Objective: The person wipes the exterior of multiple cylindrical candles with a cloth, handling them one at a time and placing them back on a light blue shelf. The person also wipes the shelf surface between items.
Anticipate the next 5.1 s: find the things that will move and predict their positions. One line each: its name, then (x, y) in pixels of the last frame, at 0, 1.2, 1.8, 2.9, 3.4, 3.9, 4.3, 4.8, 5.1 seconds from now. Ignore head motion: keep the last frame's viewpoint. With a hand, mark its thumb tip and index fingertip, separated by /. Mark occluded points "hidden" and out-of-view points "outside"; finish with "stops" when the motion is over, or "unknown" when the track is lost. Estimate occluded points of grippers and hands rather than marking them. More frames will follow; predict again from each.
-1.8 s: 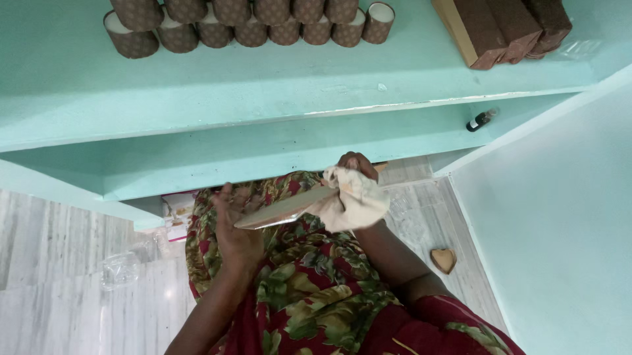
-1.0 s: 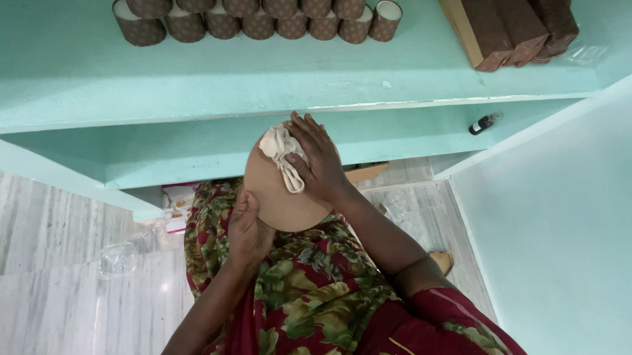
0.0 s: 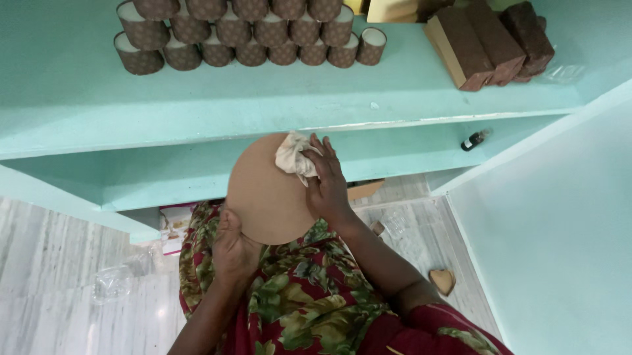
cream wiping cloth: (295, 156) (268, 192) (284, 149) (304, 94) stops
round gold cake board: (275, 188) (280, 179) (269, 184) outside outside outside stops
left hand: (230, 211)/(241, 191) (237, 187)/(257, 172) (228, 197)/(251, 185) outside unknown
right hand: (310, 174)/(303, 154) (271, 212)/(265, 187) (285, 167)/(276, 142) (311, 106)/(308, 85) (308, 105)/(305, 83) (308, 105)/(306, 82) stops

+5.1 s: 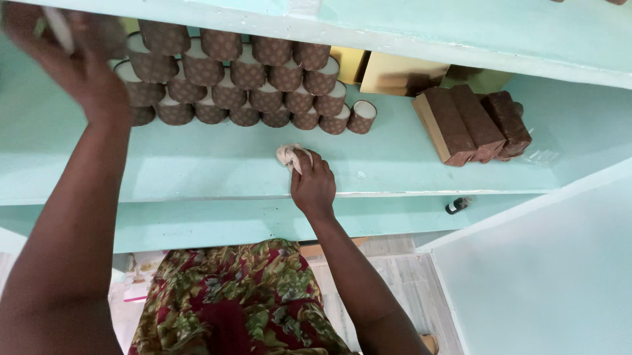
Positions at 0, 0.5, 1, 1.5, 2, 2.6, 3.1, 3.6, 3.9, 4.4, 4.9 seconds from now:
cream wiping cloth: (290, 156) (291, 154) (301, 151) (294, 152) (261, 224) (233, 257) (252, 238) (273, 219) (224, 239) (247, 239) (266, 185)
brown patterned cylindrical cup: (87, 32) (102, 70) (231, 62) (229, 100) (233, 226) (221, 232) (253, 252) (241, 259) (216, 251) (222, 241) (157, 215)
left hand: (89, 38)/(49, 15) (61, 69)/(98, 50) (210, 47)/(213, 48) (198, 99)/(218, 93) (229, 225)/(226, 206) (202, 220)/(221, 210) (227, 238)/(245, 233) (225, 260)/(225, 230) (221, 248)/(219, 223) (232, 257)/(235, 245) (134, 207)/(146, 200)
right hand: (296, 169)/(298, 148) (297, 168)/(299, 148) (305, 160)/(312, 145) (300, 163)/(307, 146) (265, 223)/(259, 206) (221, 258)/(231, 225) (271, 222)/(254, 226) (299, 212)/(288, 204) (226, 270)/(227, 240) (238, 266)/(246, 232) (260, 203)/(269, 180)

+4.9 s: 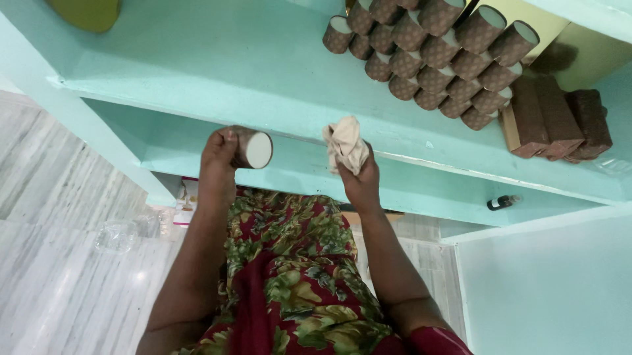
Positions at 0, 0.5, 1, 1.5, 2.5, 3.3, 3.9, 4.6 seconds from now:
cream wiping cloth: (346, 144) (314, 115) (314, 116) (353, 96) (362, 101) (338, 125) (335, 180) (295, 206)
brown patterned cylindrical cup: (249, 148) (235, 68) (211, 57) (201, 55) stops
brown patterned cylindrical cup: outside outside outside outside (393, 20) (306, 164) (276, 164) (295, 190)
left hand: (233, 136)/(242, 133) (212, 52)/(220, 49) (226, 59)/(190, 39) (229, 58)/(204, 39) outside (289, 155)/(300, 141) (258, 161)/(271, 147) (284, 174)/(297, 174)
right hand: (338, 160)/(349, 140) (326, 128)/(329, 110) (326, 130)/(329, 109) (354, 112)/(361, 100) (363, 114)/(370, 102) (375, 126)/(373, 117) (375, 171)/(377, 172) (297, 210)/(297, 198)

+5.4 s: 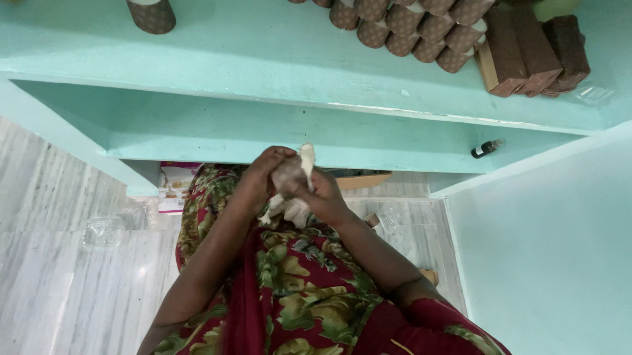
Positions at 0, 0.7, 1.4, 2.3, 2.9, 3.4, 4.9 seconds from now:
cream wiping cloth: (294, 195) (322, 157) (279, 157) (302, 175) (306, 180) (313, 188) (353, 114)
brown patterned cylindrical cup: (287, 176) (322, 181) (287, 169) (289, 170) (289, 152) (284, 179) (211, 17)
left hand: (279, 152)/(293, 155) (313, 180)/(308, 164) (288, 168)/(296, 159) (286, 177)/(297, 162) (291, 169)/(298, 161) (265, 141)/(284, 138) (227, 29)/(212, 2)
right hand: (292, 183)/(289, 181) (351, 140)/(336, 139) (289, 189)/(293, 153) (297, 192)/(295, 150) (317, 158)/(307, 151) (307, 173)/(298, 158) (359, 91)/(367, 94)

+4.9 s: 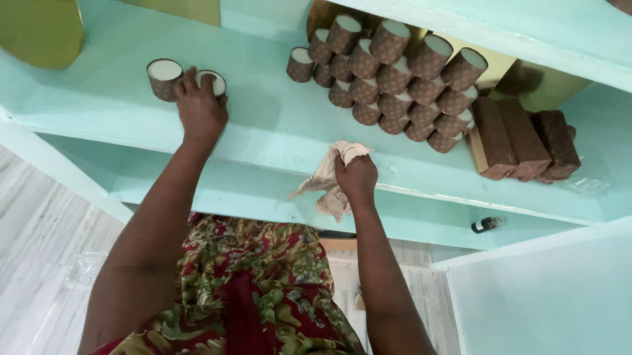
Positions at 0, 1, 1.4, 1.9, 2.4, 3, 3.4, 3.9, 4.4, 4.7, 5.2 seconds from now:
cream wiping cloth: (331, 176) (330, 179) (327, 178) (316, 181) (283, 213) (262, 221) (268, 247) (245, 204) (265, 210) (276, 224) (268, 247)
brown patterned cylindrical cup: (209, 89) (197, 83) stops
brown patterned cylindrical cup: (389, 41) (389, 41) (378, 51) (325, 94) (270, 197) (255, 205) (276, 222) (269, 218) (262, 213) (248, 198) (261, 220)
left hand: (223, 98)/(211, 78) (281, 101)/(269, 79) (393, 67)/(381, 24) (321, 92)/(313, 65) (264, 186)/(268, 174) (248, 184)/(267, 194) (262, 210)/(260, 218) (258, 207)/(263, 204) (266, 218)/(272, 208) (252, 202)/(257, 197) (239, 194)/(256, 188)
right hand: (337, 156)/(345, 159) (338, 157)/(345, 164) (333, 157)/(339, 164) (324, 166)/(332, 164) (286, 194)/(279, 189) (251, 226)/(257, 217) (302, 191)/(289, 195) (259, 231)/(263, 194) (260, 227)/(276, 185) (278, 212)/(280, 197) (280, 211)/(279, 204)

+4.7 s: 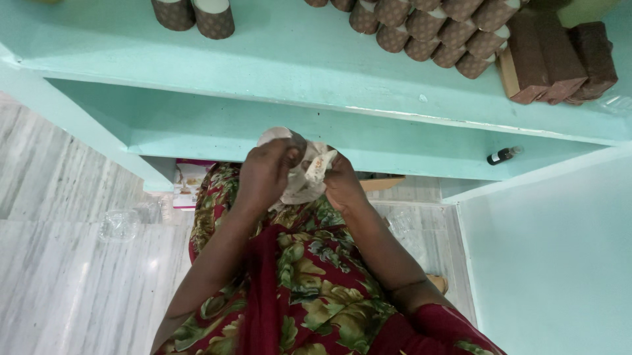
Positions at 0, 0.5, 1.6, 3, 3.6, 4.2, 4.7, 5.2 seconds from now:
cream wiping cloth: (310, 175) (306, 198) (360, 144) (357, 133) (355, 128) (371, 122) (276, 194) (299, 196)
brown patterned cylindrical cup: (282, 147) (298, 170) (266, 45) (249, 16) stops
brown patterned cylindrical cup: outside outside outside outside outside (306, 126) (291, 162) (301, 171)
left hand: (290, 150)/(294, 144) (274, 143)/(289, 136) (279, 60)/(259, 13) (332, 68)/(329, 35) outside (291, 122)/(303, 109) (288, 137)/(299, 149) (292, 149)/(301, 154)
right hand: (312, 162)/(311, 145) (317, 160)/(313, 152) (371, 102)/(376, 85) (369, 102)/(373, 89) (363, 107)/(371, 93) (369, 116)/(377, 99) (288, 181)/(290, 165) (317, 153)/(305, 158)

